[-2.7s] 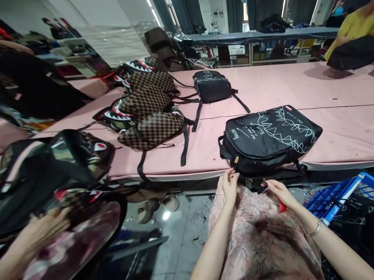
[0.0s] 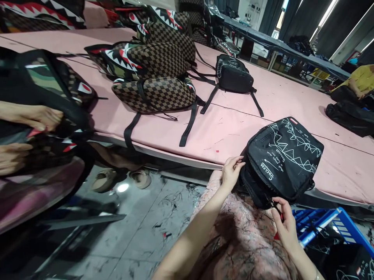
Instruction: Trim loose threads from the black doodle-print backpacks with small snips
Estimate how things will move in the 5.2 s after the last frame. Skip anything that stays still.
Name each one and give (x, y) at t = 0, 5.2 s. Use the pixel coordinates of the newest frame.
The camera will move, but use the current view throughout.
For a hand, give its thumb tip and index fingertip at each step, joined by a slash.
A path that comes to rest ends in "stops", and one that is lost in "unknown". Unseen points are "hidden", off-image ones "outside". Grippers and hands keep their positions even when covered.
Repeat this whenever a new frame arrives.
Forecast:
black doodle-print backpack: (282, 162) (216, 71)
left hand: (241, 162)/(242, 160) (249, 210)/(249, 212)

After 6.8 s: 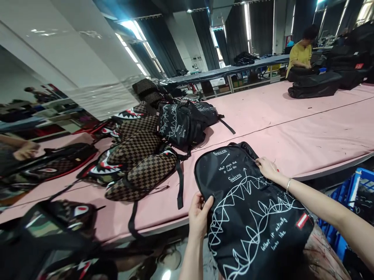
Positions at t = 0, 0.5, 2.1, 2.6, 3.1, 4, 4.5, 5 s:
black doodle-print backpack: (250, 210) (260, 210) (251, 205) (246, 207) (236, 200) (244, 192) stops
red-handled thread snips: (258, 163) (274, 158) (276, 165) (313, 202) (296, 190) (309, 209) (307, 203) (306, 199)
right hand: (256, 164)/(255, 165) (270, 158)/(273, 165) (259, 161)/(258, 161) (303, 199)/(301, 198) (291, 182)/(287, 183) (303, 208)/(304, 207) (302, 202)/(302, 203) (302, 201)/(304, 201)

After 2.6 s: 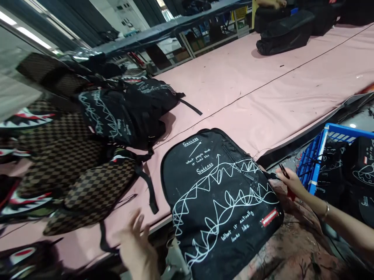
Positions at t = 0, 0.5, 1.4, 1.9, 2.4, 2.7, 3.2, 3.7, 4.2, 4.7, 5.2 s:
black doodle-print backpack: (221, 198) (207, 196) (207, 193) (205, 192) (204, 194) (205, 193) (204, 195) (194, 198) (192, 200) stops
red-handled thread snips: (286, 174) (269, 167) (280, 187) (279, 182) (277, 179) (287, 180) (282, 174) (270, 182) (261, 188) (258, 188) (256, 191)
right hand: (277, 174)/(275, 172) (263, 161)/(261, 161) (275, 188)/(275, 186) (273, 182)/(274, 182) (272, 182)/(275, 181) (275, 174)/(275, 173) (277, 180)/(272, 176) (262, 178)/(262, 178) (261, 190)/(256, 187) (257, 191)/(253, 188) (254, 194)/(253, 192)

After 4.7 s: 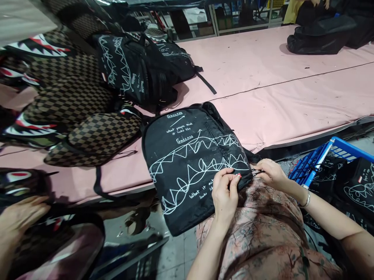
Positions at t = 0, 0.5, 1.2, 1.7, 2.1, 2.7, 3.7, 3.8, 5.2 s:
black doodle-print backpack: (196, 163) (196, 165) (191, 165) (189, 167) (189, 168) (188, 168) (185, 169) (185, 170) (190, 167)
red-handled thread snips: (258, 172) (256, 174) (257, 170) (252, 172) (240, 179) (243, 185) (237, 199) (236, 198) (256, 163)
left hand: (236, 177)/(238, 180) (236, 177)/(238, 181) (224, 186)/(226, 190) (222, 185)/(225, 190) (221, 185)/(225, 191) (221, 185)/(225, 191) (220, 185)/(223, 190) (221, 185)/(224, 190) (227, 200)/(227, 190)
right hand: (257, 174)/(253, 171) (254, 176)/(252, 174) (255, 174)/(253, 172) (251, 176)/(249, 173) (240, 183)/(241, 178) (242, 189)/(243, 186) (236, 203)/(238, 202) (235, 201)/(238, 201) (251, 172)/(253, 170)

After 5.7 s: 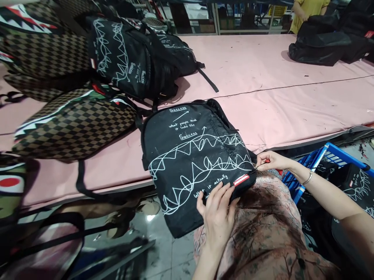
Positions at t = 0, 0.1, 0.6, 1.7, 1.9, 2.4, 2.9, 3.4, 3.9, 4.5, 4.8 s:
black doodle-print backpack: (198, 163) (197, 163) (196, 164) (193, 166) (194, 167) (197, 163) (246, 139) (249, 139) (245, 146) stops
red-handled thread snips: (266, 163) (265, 162) (256, 164) (249, 168) (251, 168) (282, 164) (304, 165) (269, 188) (239, 187) (234, 181) (232, 179)
left hand: (232, 199)/(235, 188) (233, 199)/(235, 189) (233, 198)/(235, 191) (232, 197)/(236, 192) (232, 198)/(234, 191) (213, 184)/(220, 172) (222, 197)/(221, 194) (196, 174)/(196, 169) (219, 197)/(207, 175) (210, 186)/(212, 187) (210, 187)/(213, 188)
right hand: (259, 171)/(261, 169) (257, 172)/(259, 170) (250, 175)/(252, 172) (242, 179)/(247, 177) (242, 179)/(248, 177) (283, 153)/(276, 157) (310, 161)/(303, 159) (263, 180)/(261, 174) (230, 195)/(227, 186) (229, 189)/(226, 181) (234, 180)/(234, 179)

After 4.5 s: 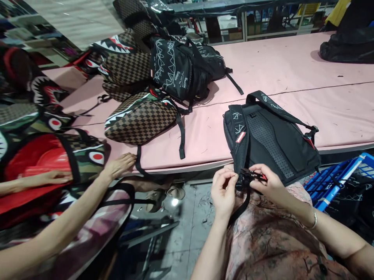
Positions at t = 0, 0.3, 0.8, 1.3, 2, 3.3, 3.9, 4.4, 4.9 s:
red-handled thread snips: (256, 175) (255, 172) (254, 170) (255, 168) (254, 165) (237, 165) (238, 168) (244, 172) (249, 166)
left hand: (236, 176)/(237, 177) (235, 176)/(238, 177) (240, 176)/(243, 176) (236, 174)/(236, 176) (220, 178)/(223, 174) (227, 176)/(228, 172) (229, 176)/(228, 173) (235, 200)/(234, 188) (138, 259)/(134, 230)
right hand: (251, 181)/(249, 174) (257, 173)/(257, 173) (260, 172)/(262, 171) (256, 170)/(258, 169) (236, 162)/(241, 163) (242, 166)/(240, 166) (241, 168)/(239, 170) (226, 163)/(235, 165) (235, 165)/(241, 163)

